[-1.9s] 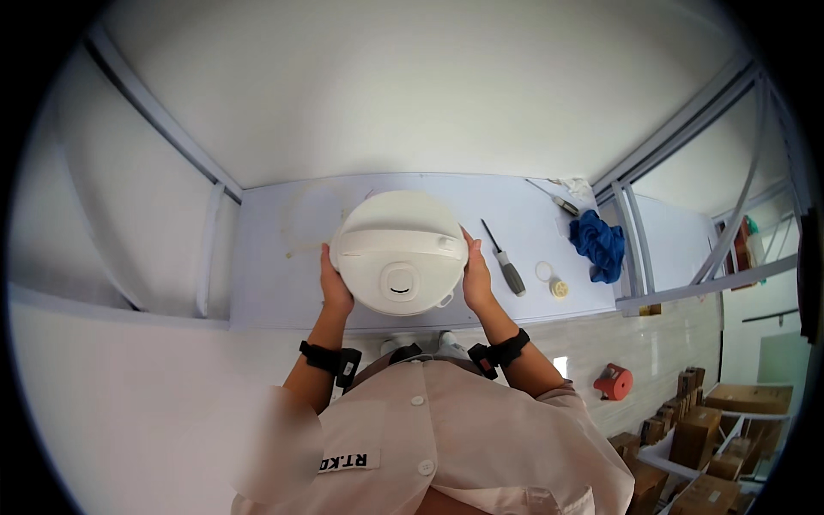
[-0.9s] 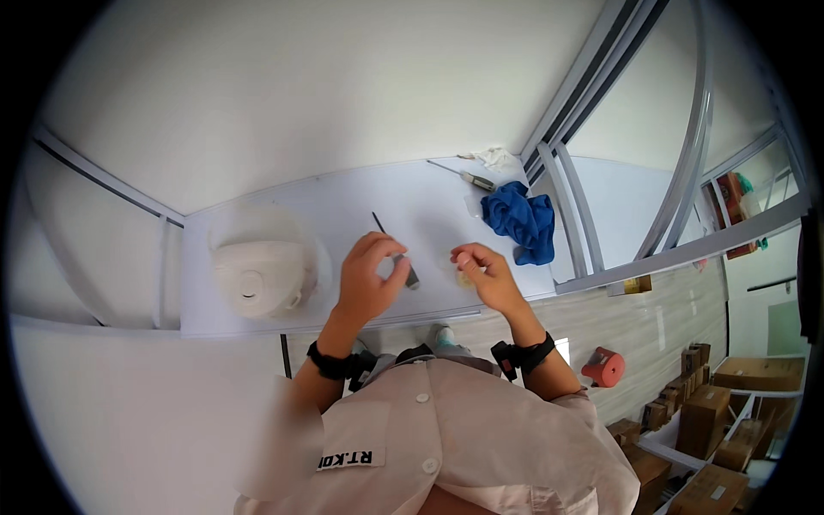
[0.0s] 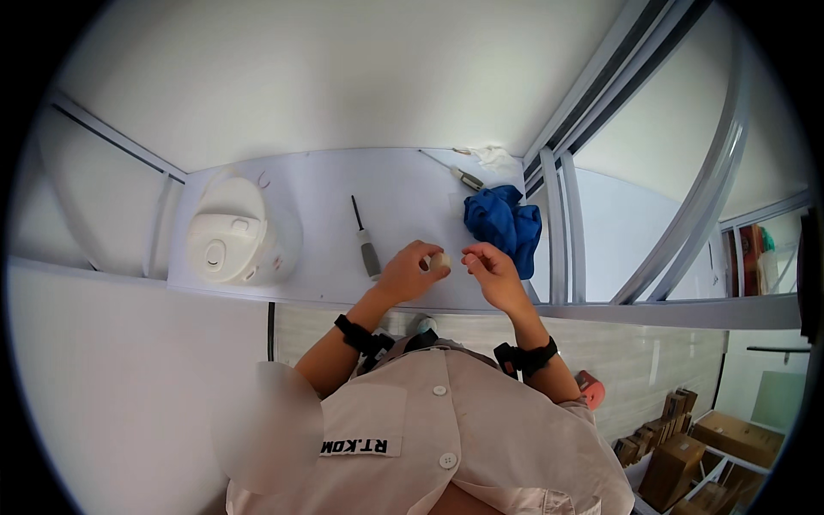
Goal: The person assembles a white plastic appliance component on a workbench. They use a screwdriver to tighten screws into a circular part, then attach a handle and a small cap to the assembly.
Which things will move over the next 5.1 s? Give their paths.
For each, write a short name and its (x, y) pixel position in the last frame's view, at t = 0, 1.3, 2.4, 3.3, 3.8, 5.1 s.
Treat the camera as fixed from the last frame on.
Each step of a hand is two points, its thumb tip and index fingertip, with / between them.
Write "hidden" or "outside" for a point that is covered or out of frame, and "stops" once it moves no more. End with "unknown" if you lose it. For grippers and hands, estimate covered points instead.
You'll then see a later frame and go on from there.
white round cooker lid with handle: (227, 232) (227, 232) (227, 232) (227, 232) (226, 233) (291, 254)
small cream plastic cap: (438, 261) (336, 265) (273, 273) (304, 215) (276, 223) (337, 259)
left hand: (442, 271)/(441, 252) (356, 258)/(348, 262) (257, 253)/(253, 227) (212, 230)/(202, 218) (227, 238)/(209, 222) (261, 272)/(242, 198)
right hand: (467, 257)/(463, 254) (419, 259)/(419, 254) (275, 273)/(272, 267) (293, 217)/(300, 201) (265, 226)/(275, 202) (319, 258)/(342, 240)

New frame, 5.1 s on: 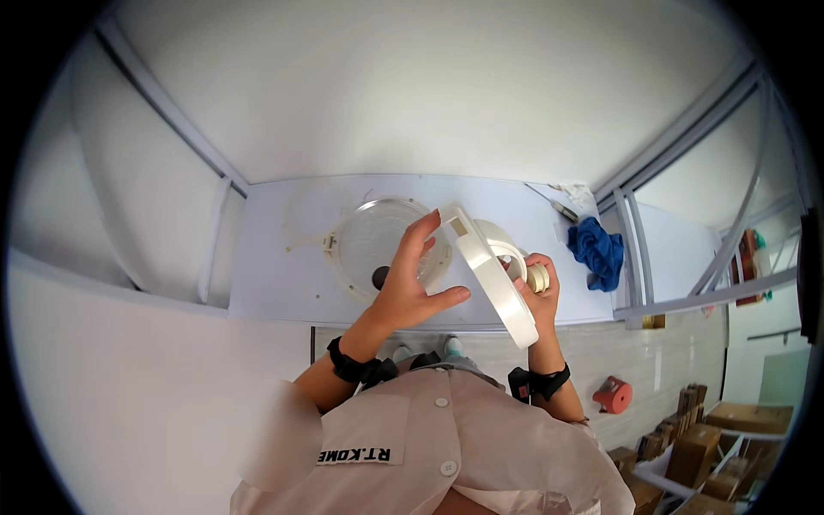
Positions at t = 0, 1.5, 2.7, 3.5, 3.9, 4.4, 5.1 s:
white round cooker lid with handle: (491, 274) (540, 267) (522, 277) (510, 280) (538, 286) (541, 288) (534, 279)
small cream plastic cap: (537, 278) (586, 279) (583, 283) (565, 293) (586, 296) (583, 297) (576, 284)
left hand: (463, 292)/(435, 212) (501, 296)/(505, 246) (476, 302)/(490, 264) (479, 282)/(490, 266) (510, 278)/(518, 272) (520, 280)/(507, 275) (505, 290)/(489, 256)
right hand: (510, 278)/(523, 262) (576, 283)/(581, 264) (569, 293)/(583, 270) (563, 286)/(559, 282) (572, 295)/(584, 285) (574, 297)/(584, 286) (567, 284)/(577, 273)

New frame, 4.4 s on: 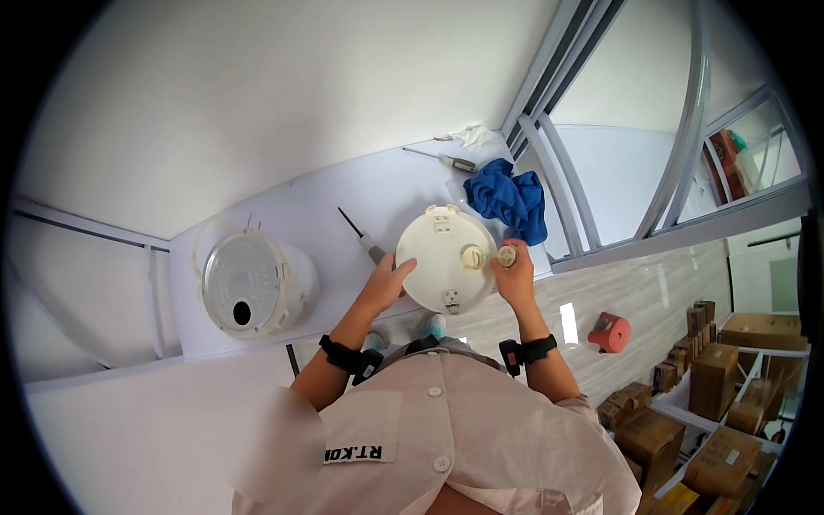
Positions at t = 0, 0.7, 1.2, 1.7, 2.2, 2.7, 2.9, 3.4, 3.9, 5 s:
small cream plastic cap: (506, 256) (492, 244) (496, 244) (489, 243) (492, 245) (479, 245) (480, 239) (477, 242) (487, 242) (483, 234)
left hand: (412, 260)/(407, 255) (401, 275)/(375, 242) (423, 260)/(416, 236) (447, 251)/(447, 238) (454, 250)/(454, 241) (447, 249)/(446, 241) stops
right hand: (496, 259)/(505, 243) (480, 246)/(490, 231) (479, 248)/(489, 229) (470, 252)/(479, 233) (475, 252)/(484, 231) (471, 250)/(478, 233) (474, 242)/(481, 225) (470, 245)/(478, 229) (467, 246)/(483, 234) (460, 239)/(482, 228)

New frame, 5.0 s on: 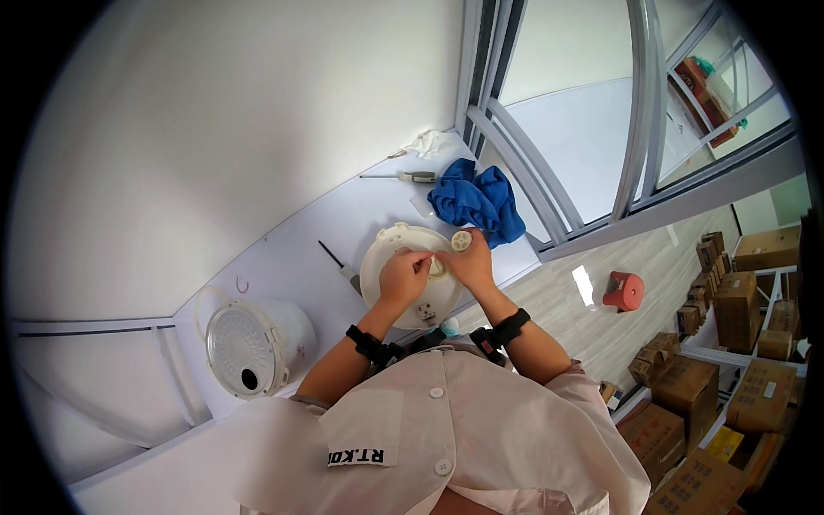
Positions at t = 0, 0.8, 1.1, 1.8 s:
right hand: (439, 252)/(460, 234) (443, 271)/(460, 239) (436, 276)/(458, 239) (443, 271)/(459, 235)

